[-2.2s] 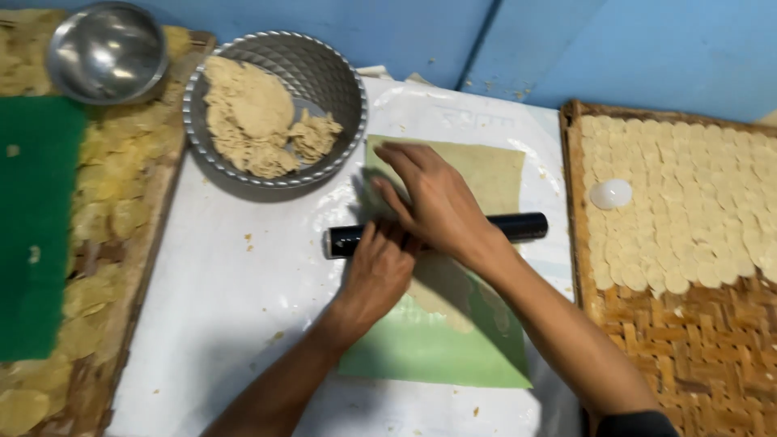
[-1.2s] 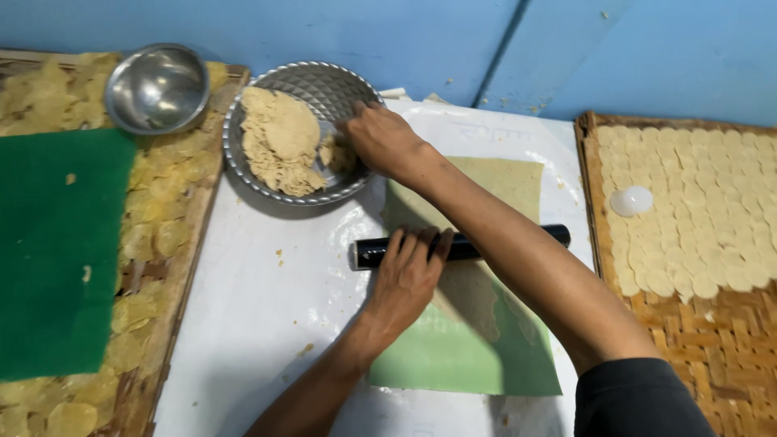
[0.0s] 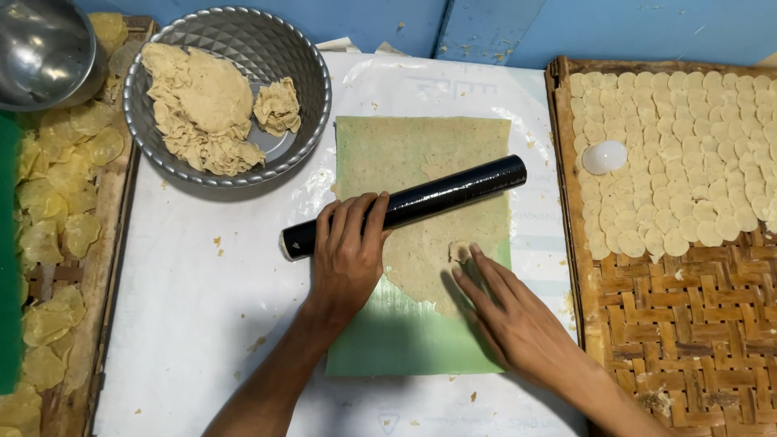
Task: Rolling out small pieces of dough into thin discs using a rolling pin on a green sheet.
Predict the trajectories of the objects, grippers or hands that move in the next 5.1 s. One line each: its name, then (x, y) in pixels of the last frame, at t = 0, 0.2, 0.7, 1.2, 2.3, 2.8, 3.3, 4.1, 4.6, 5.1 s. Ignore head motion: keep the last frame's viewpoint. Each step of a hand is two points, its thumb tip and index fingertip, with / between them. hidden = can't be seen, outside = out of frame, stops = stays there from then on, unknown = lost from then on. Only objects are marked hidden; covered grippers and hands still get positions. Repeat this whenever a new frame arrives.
black rolling pin: (404, 206) (414, 204) (420, 206) (411, 211) (420, 251) (437, 293) (440, 312) (429, 280) (438, 317) (380, 183)
green sheet with flattened dough: (421, 245) (419, 245) (409, 214) (409, 214) (409, 214) (409, 214) (409, 214) (409, 214) (409, 214) (392, 198)
small dough piece: (459, 252) (446, 234) (446, 234) (446, 234) hidden hidden hidden hidden hidden hidden
left hand: (382, 221)/(385, 196) (391, 225)/(391, 194) (399, 221)/(410, 187) (414, 212)/(399, 171) (419, 256)/(387, 206) (423, 350)/(406, 301) (418, 333)/(414, 297) (423, 280)/(391, 227) (410, 332)/(414, 306) (362, 204)/(356, 179)
right hand: (471, 315)/(454, 268) (461, 368)/(439, 333) (453, 246)/(451, 207) (442, 162)/(459, 124) (467, 232)/(479, 183) (492, 329)/(500, 281) (502, 327)/(517, 291) (451, 258)/(467, 206) (459, 354)/(495, 314) (410, 357)/(424, 267)

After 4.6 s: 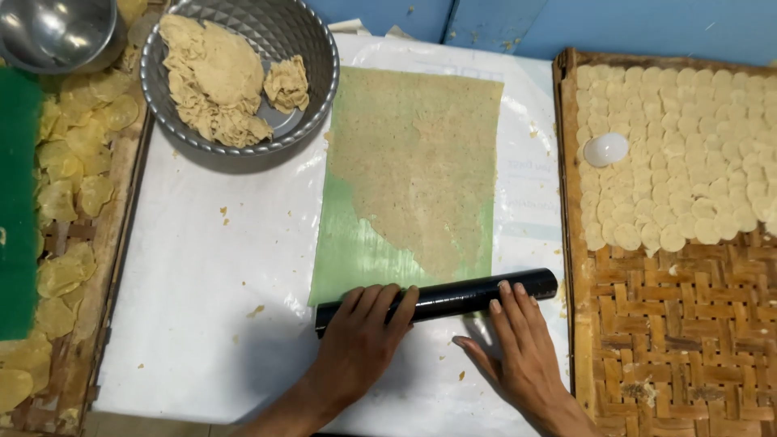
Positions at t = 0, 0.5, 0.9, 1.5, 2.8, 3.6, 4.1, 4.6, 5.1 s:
black rolling pin: (437, 302) (387, 168) (391, 167) (389, 165) (394, 170) (394, 170) (392, 170) (393, 170) (397, 175)
green sheet with flattened dough: (410, 189) (393, 185) (402, 188) stops
small dough piece: hidden hidden hidden hidden (322, 105) (435, 220) stops
left hand: (409, 316)/(414, 290) (368, 189)/(363, 163) (362, 193)/(361, 172) (364, 185)/(362, 167) (369, 193)/(366, 170) stops
right hand: (457, 341)/(493, 302) (409, 340)/(424, 250) (317, 81)/(288, 47) (296, 82)/(299, 78) (331, 101)/(334, 92) (445, 229)/(440, 221) (439, 236)/(437, 228) (440, 225)/(444, 221) (432, 257)/(437, 225)

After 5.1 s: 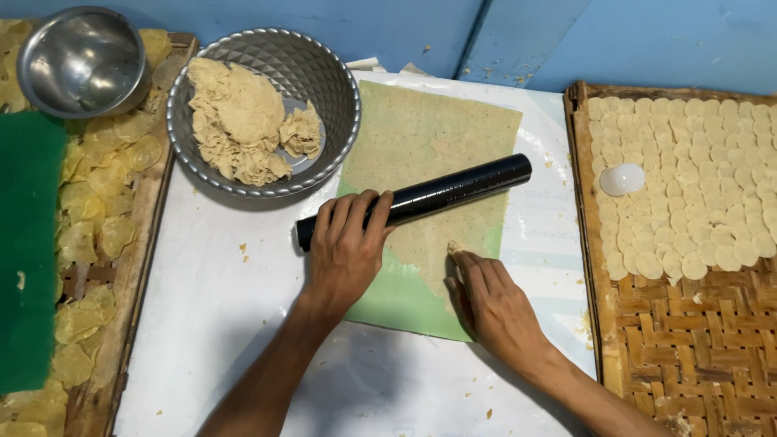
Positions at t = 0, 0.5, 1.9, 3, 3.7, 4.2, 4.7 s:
black rolling pin: (415, 202) (437, 248) (441, 274) (461, 318) (490, 354) (510, 369) (456, 313)
small dough piece: (454, 249) (456, 266) (456, 266) (456, 266) hidden hidden hidden
left hand: (386, 219)/(389, 194) (418, 268)/(419, 236) (432, 279)/(402, 230) (456, 332)/(421, 282) (467, 416)/(452, 379) (450, 410)/(438, 376) (432, 413)/(421, 367)
right hand: (450, 282)/(454, 250) (479, 240)/(482, 214) (472, 247)/(479, 199) (497, 314)/(505, 265) (518, 403)/(534, 370) (486, 399)/(504, 381) (498, 372)/(502, 346)

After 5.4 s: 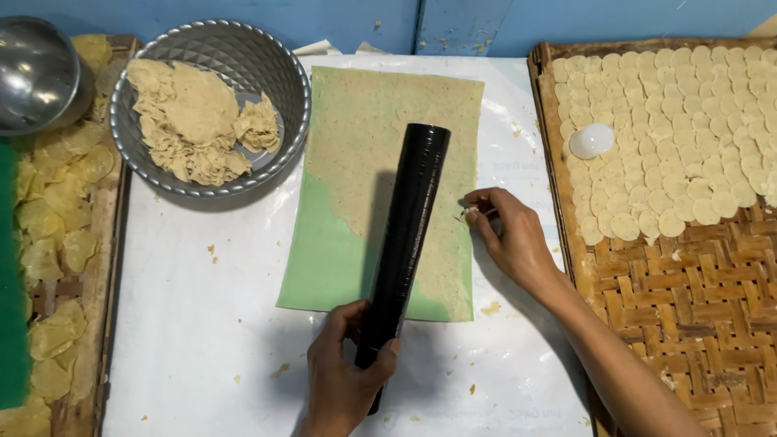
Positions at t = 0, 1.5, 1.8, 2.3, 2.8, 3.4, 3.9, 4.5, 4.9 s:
black rolling pin: (401, 257) (423, 195) (421, 181) (418, 184) (420, 240) (422, 275) (422, 165) (428, 218) (431, 248)
left hand: (390, 347)/(368, 308) (415, 195)/(400, 149) (418, 171)/(399, 131) (423, 135)/(398, 89) (421, 262)/(400, 210) (420, 281)/(420, 255) (433, 159)/(414, 135) (431, 264)/(424, 206) (422, 265)/(423, 226)
right hand: (471, 213)/(468, 201) (477, 165)/(484, 129) (467, 147)/(483, 107) (462, 130)/(483, 91) (471, 256)/(488, 209) (499, 263)/(496, 243) (470, 121)/(487, 95) (476, 258)/(490, 209) (511, 193)/(512, 160)

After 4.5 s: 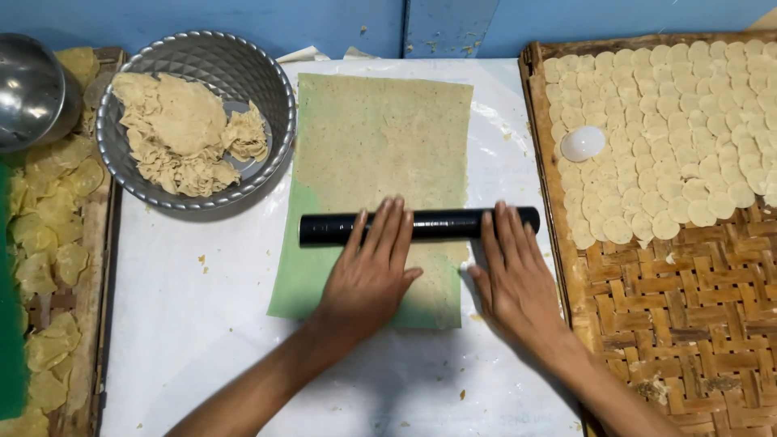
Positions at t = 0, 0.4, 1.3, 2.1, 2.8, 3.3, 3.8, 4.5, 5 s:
black rolling pin: (419, 226) (422, 257) (417, 246) (415, 290) (348, 308) (340, 296) stops
left hand: (423, 273)/(413, 214) (414, 274)/(414, 235) (423, 281)/(396, 218) (410, 348)/(376, 306) (379, 321)/(383, 286) (369, 323)/(383, 285) (365, 324)/(379, 287) stops
right hand: (468, 266)/(483, 215) (500, 200)/(502, 165) (458, 243)/(475, 190) (557, 319)/(520, 286) (474, 237)/(471, 239) (490, 212)/(477, 208) (485, 193)/(474, 193) (479, 167)/(476, 172) (474, 157)/(470, 162)

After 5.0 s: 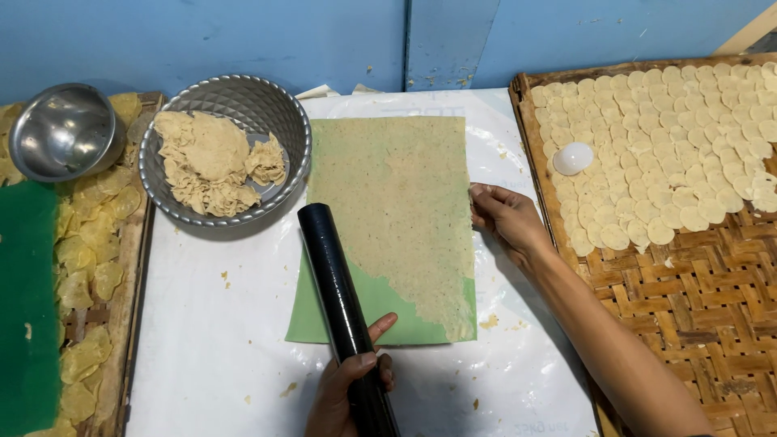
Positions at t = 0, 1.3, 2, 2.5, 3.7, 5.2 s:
black rolling pin: (347, 325) (394, 319) (385, 321) (428, 269) (411, 269) (419, 309)
left hand: (373, 355)/(391, 316) (418, 330)/(426, 302) (414, 332)/(416, 308) (417, 323)/(402, 312) (418, 286)/(412, 252) (407, 307)/(428, 285)
right hand: (473, 190)/(469, 195) (479, 255)/(489, 257) (480, 278)/(471, 260) (483, 276)/(474, 260) (468, 227)/(467, 205) (506, 269)/(498, 255)

